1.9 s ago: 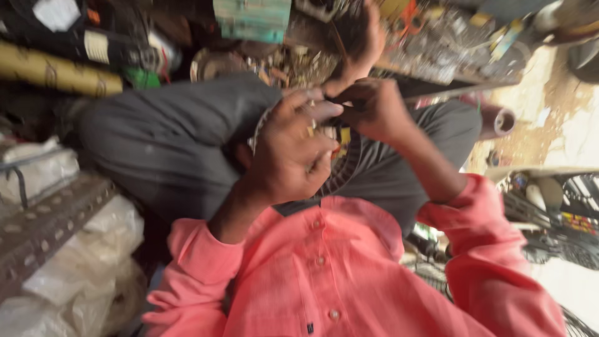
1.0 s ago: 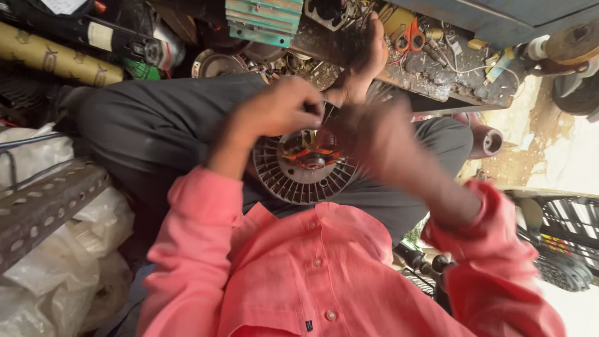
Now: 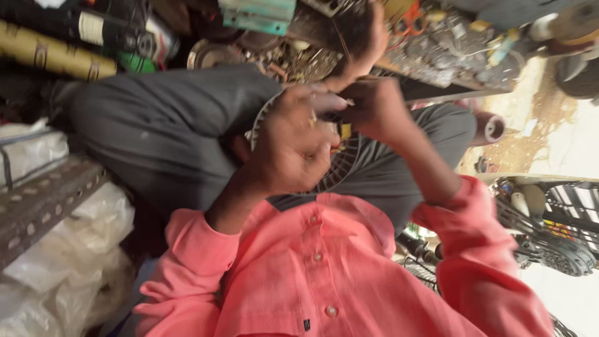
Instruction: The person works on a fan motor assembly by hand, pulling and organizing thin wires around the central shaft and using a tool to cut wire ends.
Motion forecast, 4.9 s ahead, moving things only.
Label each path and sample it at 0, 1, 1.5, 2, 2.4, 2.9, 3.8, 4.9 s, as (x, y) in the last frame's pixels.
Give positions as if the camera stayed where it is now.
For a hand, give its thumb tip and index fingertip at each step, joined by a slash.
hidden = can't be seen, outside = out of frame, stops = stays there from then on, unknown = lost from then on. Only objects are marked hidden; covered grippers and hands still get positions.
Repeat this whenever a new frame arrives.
fan motor stator with shaft on round ribbed base: (311, 140) (306, 144) (300, 137) (305, 153) (303, 141) (312, 145) (309, 147) (307, 140)
thin copper winding wire: (343, 49) hidden hidden (338, 64) hidden hidden (341, 60) hidden
left hand: (330, 133)/(330, 127) (322, 131)/(321, 116) (314, 107)/(313, 98) (332, 107)/(321, 97) (330, 151)/(326, 144) (313, 134)/(311, 124) (329, 124)/(328, 123) (327, 152)/(325, 140)
right hand: (348, 108)/(347, 98) (354, 160)/(347, 154) (336, 143)/(343, 135) (336, 88)/(343, 74) (364, 120)/(367, 117) (342, 175)/(352, 170) (340, 95)/(342, 86) (360, 135)/(358, 128)

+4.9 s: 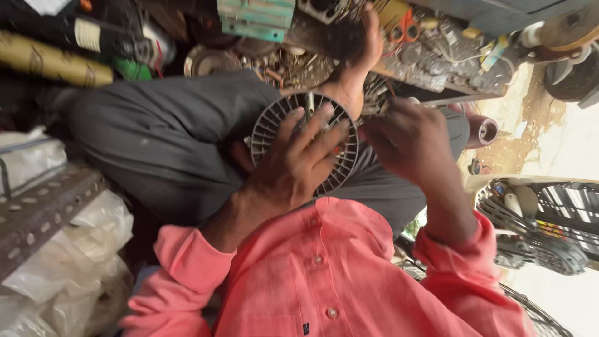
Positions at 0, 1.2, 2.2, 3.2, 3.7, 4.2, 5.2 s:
fan motor stator with shaft on round ribbed base: (305, 144) (306, 150) (309, 144) (311, 158) (313, 151) (316, 160) (304, 139)
thin copper winding wire: hidden hidden hidden (339, 58) (369, 100) (341, 76) hidden
left hand: (326, 156)/(323, 144) (313, 111)/(314, 102) (306, 118)/(312, 114) (318, 157)/(315, 152) (321, 163)/(319, 157) (337, 127)/(325, 116) (326, 142)/(327, 136)
right hand: (358, 140)/(356, 132) (370, 118)/(382, 111) (339, 187)/(338, 181) (333, 115)/(336, 107) (374, 104)/(382, 92) (347, 82)/(349, 78) (365, 145)/(366, 141)

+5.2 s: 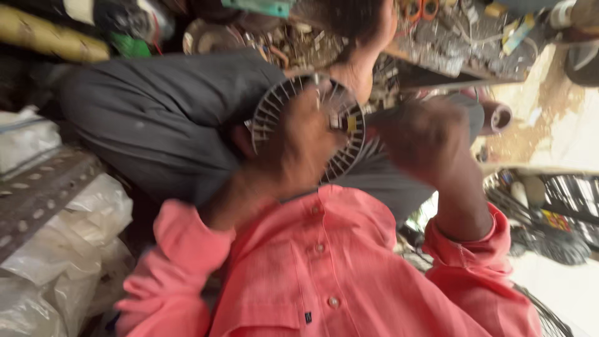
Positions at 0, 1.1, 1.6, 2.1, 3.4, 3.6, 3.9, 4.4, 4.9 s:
fan motor stator with shaft on round ribbed base: (311, 131) (308, 141) (315, 146) (321, 149) (321, 139) (322, 138) (327, 137) (331, 143) (334, 145)
thin copper winding wire: hidden hidden (353, 52) (352, 47) hidden hidden hidden (339, 34) (340, 82)
left hand: (333, 134)/(335, 128) (317, 110)/(312, 103) (339, 105)/(329, 93) (333, 137)/(334, 130) (328, 154)/(331, 139) (328, 146)/(332, 137) (322, 142)/(318, 94) (327, 141)/(325, 127) (331, 122)/(331, 111)
right hand: (374, 138)/(375, 133) (340, 145)/(338, 137) (352, 89)/(356, 78) (345, 103)/(350, 96) (339, 148)/(335, 126) (329, 153)/(326, 127) (331, 150)/(329, 125) (359, 126)/(343, 117) (339, 100)/(341, 96)

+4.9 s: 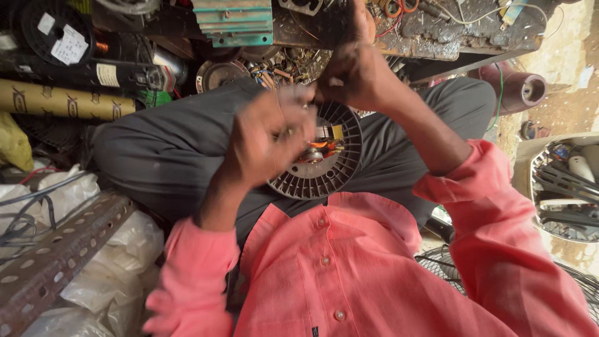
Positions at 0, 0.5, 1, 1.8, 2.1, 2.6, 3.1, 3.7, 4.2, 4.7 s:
fan motor stator with shaft on round ribbed base: (313, 147) (299, 147) (299, 145) (295, 151) (297, 157) (301, 155) (295, 148) (298, 150) (296, 157) (293, 145)
thin copper winding wire: (316, 82) hidden hidden hidden hidden hidden (324, 40) (322, 46) (335, 115) (338, 110)
left hand: (305, 125)/(304, 114) (315, 152)/(313, 142) (291, 108)/(295, 99) (315, 157)/(311, 147) (307, 124)/(302, 115) (320, 112)/(304, 101) (310, 130)/(307, 130) (310, 127)/(308, 118) (317, 161)/(315, 157) (318, 138)/(312, 127)
right hand: (319, 101)/(320, 96) (361, 140)/(360, 134) (348, 178)/(336, 169) (339, 125)/(338, 115) (323, 135)/(327, 123) (325, 92)/(324, 87) (332, 98)/(330, 82) (329, 101)/(325, 87) (342, 125)/(344, 117) (347, 151)/(356, 140)

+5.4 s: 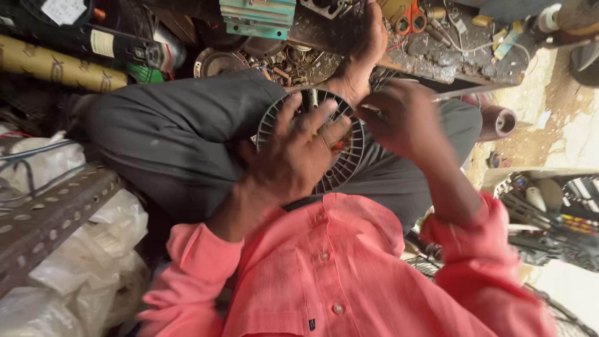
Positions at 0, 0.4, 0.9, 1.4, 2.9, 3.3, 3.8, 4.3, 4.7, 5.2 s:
thin copper winding wire: (356, 109) hidden hidden hidden hidden hidden (350, 47) (351, 114) (350, 101) (349, 84)
left hand: (330, 149)/(325, 142) (323, 114)/(320, 102) (328, 115)/(322, 106) (337, 111)/(327, 101) (315, 131)/(315, 123) (329, 113)/(321, 107) (331, 118)/(335, 111) (345, 154)/(339, 141) (312, 116)/(313, 107) (334, 139)/(340, 132)
right hand: (359, 115)/(362, 111) (342, 162)/(339, 155) (340, 120)/(340, 109) (346, 81)/(350, 76) (350, 185)/(346, 177) (347, 95)/(352, 89) (346, 104)/(342, 90) (347, 126)/(349, 117) (336, 177)/(345, 170) (374, 122)/(382, 119)

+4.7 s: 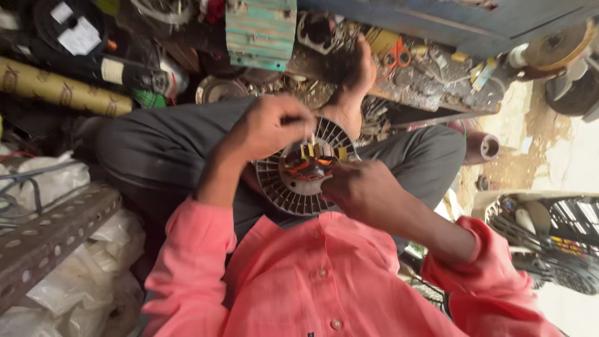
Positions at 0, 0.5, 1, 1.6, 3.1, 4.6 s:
thin copper winding wire: (349, 117) (348, 100) (347, 83) hidden (334, 101) hidden
left hand: (313, 129)/(314, 121) (334, 151)/(341, 145) (344, 118)/(325, 110) (341, 126)/(330, 120) (333, 122)/(316, 117) (317, 136)/(315, 128)
right hand: (335, 189)/(344, 182) (372, 137)/(379, 134) (350, 101)/(356, 95) (348, 104)/(348, 97) (336, 110)/(340, 101) (333, 165)/(336, 161)

